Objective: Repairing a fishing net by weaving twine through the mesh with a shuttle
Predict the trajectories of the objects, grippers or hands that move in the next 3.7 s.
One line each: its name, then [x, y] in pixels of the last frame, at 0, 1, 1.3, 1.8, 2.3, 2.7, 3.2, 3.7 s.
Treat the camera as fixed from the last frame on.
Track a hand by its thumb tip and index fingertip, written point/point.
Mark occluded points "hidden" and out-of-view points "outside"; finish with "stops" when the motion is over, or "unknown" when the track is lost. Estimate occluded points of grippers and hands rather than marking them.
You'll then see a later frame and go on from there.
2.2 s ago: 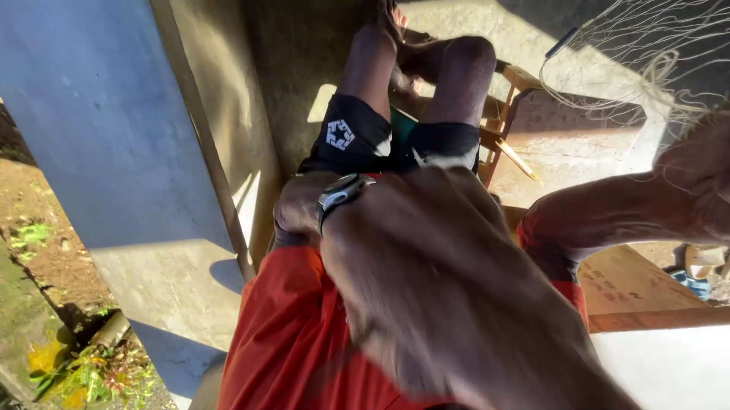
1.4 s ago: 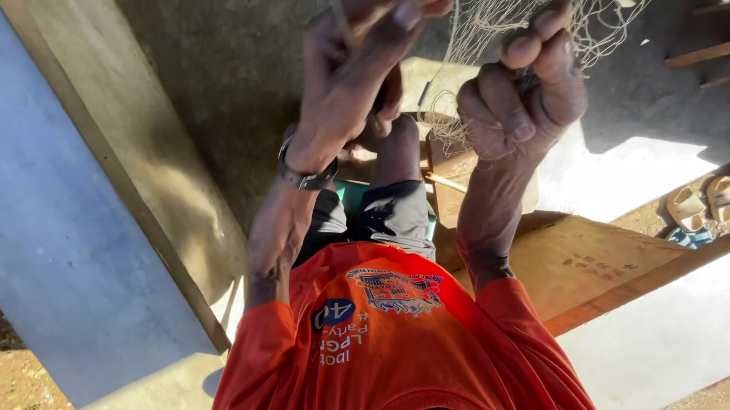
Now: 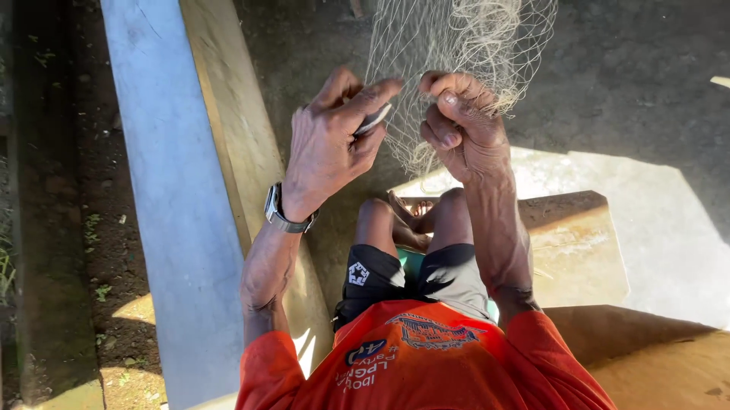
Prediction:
white fishing net: [462, 57] [460, 22] [451, 30] [469, 19] outside outside outside [491, 11]
small knife with wooden handle: [367, 120] [335, 103] [330, 116] [323, 131] [312, 130] [313, 123] [316, 134] [347, 129]
left hand: [366, 115]/[396, 82] [365, 84]/[343, 92] [354, 102]/[355, 96] [349, 114]/[359, 102] [338, 109]/[348, 92] [340, 101]/[352, 88] [343, 102]/[356, 88] [378, 103]/[390, 90]
right hand: [444, 98]/[436, 92] [466, 70]/[449, 70] [480, 65]/[462, 64] [445, 69]/[432, 54] [456, 41]/[444, 40] [451, 59]/[441, 55] [420, 70]/[412, 50] [496, 46]/[495, 37]

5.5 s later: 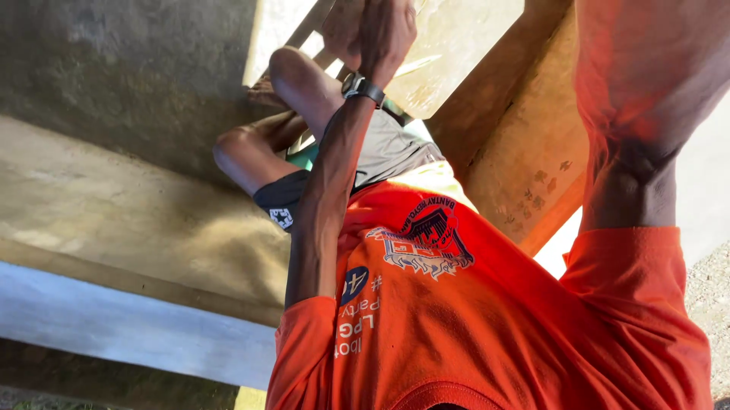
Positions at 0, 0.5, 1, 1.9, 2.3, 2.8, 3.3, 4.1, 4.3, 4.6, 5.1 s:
yellow netting shuttle: [413, 66] [413, 63] [360, 84] outside outside outside hidden outside outside outside outside
left hand: [407, 4]/[402, 11] [404, 69]/[410, 60] [316, 103]/[313, 74] unknown

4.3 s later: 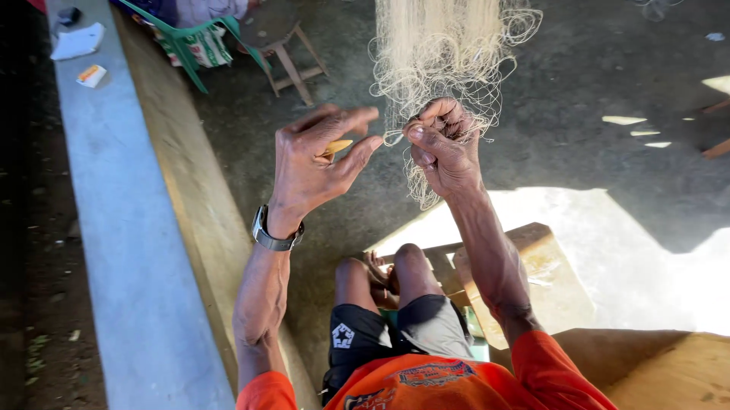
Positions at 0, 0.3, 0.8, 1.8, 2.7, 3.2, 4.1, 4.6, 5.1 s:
white fishing net: [445, 63] [459, 62] [461, 69] [478, 66] [490, 65] [484, 65] [471, 71] [477, 76] [488, 79]
yellow netting shuttle: [333, 148] [360, 157] [355, 152] [387, 126] [389, 125] [447, 120] [418, 197] [380, 193] [289, 285]
left hand: [375, 129]/[383, 123] [395, 140]/[398, 121] [388, 140]/[389, 144] [416, 129]/[424, 130] [427, 128]/[437, 114] [461, 130]/[476, 127] [413, 172]/[395, 127] [384, 195]/[386, 186] [267, 320]/[255, 311]
right hand: [412, 128]/[424, 119] [398, 133]/[413, 122] [420, 137]/[426, 126] [418, 143]/[434, 121] [432, 140]/[447, 128] [440, 131]/[442, 135] [418, 142]/[440, 137] [421, 146]/[445, 146] [427, 148]/[453, 152]

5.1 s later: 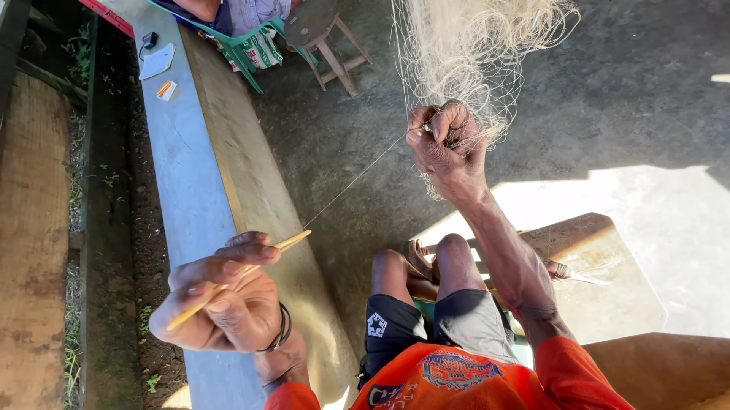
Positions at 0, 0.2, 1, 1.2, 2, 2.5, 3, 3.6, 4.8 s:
white fishing net: [470, 57] [467, 56] [477, 57] [493, 50] [524, 93] [533, 18] [526, 24] [499, 32] [466, 60]
yellow netting shuttle: [240, 277] [255, 310] hidden hidden [632, 60] [404, 116] [425, 124] [431, 218] [296, 302]
left hand: [217, 307]/[204, 299] [219, 327]/[206, 315] unknown
right hand: [411, 137]/[439, 139] [413, 136]/[441, 142] [433, 137]/[462, 141] [437, 133]/[462, 131] [458, 129]/[484, 136] [468, 133]/[492, 121] [464, 140]/[483, 125] [452, 134]/[476, 131] [420, 152]/[443, 141]

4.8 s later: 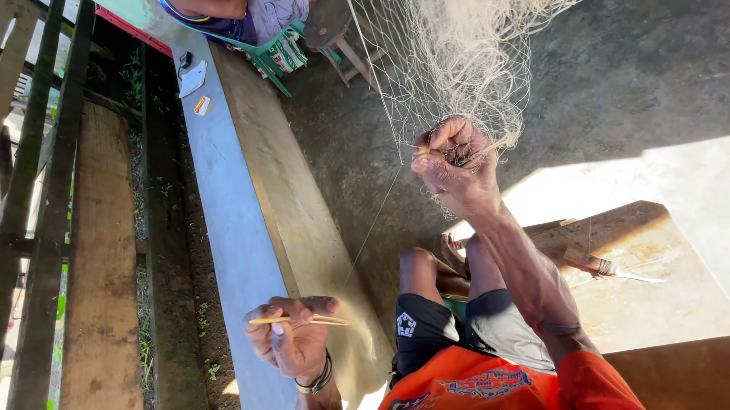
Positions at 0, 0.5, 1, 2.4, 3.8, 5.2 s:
white fishing net: [456, 63] [455, 33] [462, 34] [496, 47] [477, 48] [440, 57]
yellow netting shuttle: [301, 321] [275, 298] [258, 260] [394, 157] [284, 343] [369, 158]
left hand: [286, 320]/[281, 309] [255, 302]/[253, 292] [227, 260]/[223, 254] [408, 131]/[417, 135] [302, 326]/[307, 313] [367, 164]/[372, 149]
right hand: [417, 164]/[439, 151] [393, 123]/[392, 134] [437, 109]/[423, 112] [460, 116]/[438, 133] [429, 148]/[438, 134] [413, 143]/[407, 153]

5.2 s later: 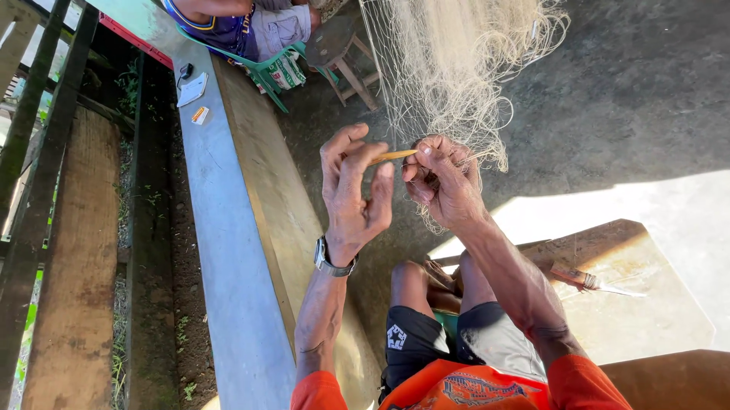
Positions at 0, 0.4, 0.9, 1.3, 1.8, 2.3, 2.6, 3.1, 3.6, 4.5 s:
white fishing net: [451, 68] [458, 79] [458, 83] [464, 83] [445, 90] [424, 107] [384, 117] [375, 126] [384, 128] [402, 133]
yellow netting shuttle: [382, 157] [418, 255] [341, 332] [397, 337] [371, 203] [320, 179] [271, 222] [294, 226] [292, 226] [310, 219]
left hand: [382, 161]/[388, 147] [427, 262]/[409, 260] [343, 370]/[354, 361] [407, 348]/[409, 347] [372, 194]/[392, 194] [350, 163]/[354, 163] [292, 191]/[296, 189] [317, 203]/[321, 205] [310, 198]/[315, 200] [341, 205]/[342, 202]
right hand: [422, 146]/[415, 157] [422, 148]/[416, 154] [438, 141]/[431, 151] [461, 137]/[450, 146] [461, 150]/[446, 156] [459, 155]/[447, 155] [405, 150]/[393, 152] [377, 162]/[365, 155] [390, 166]/[387, 155] [401, 200]/[403, 182]

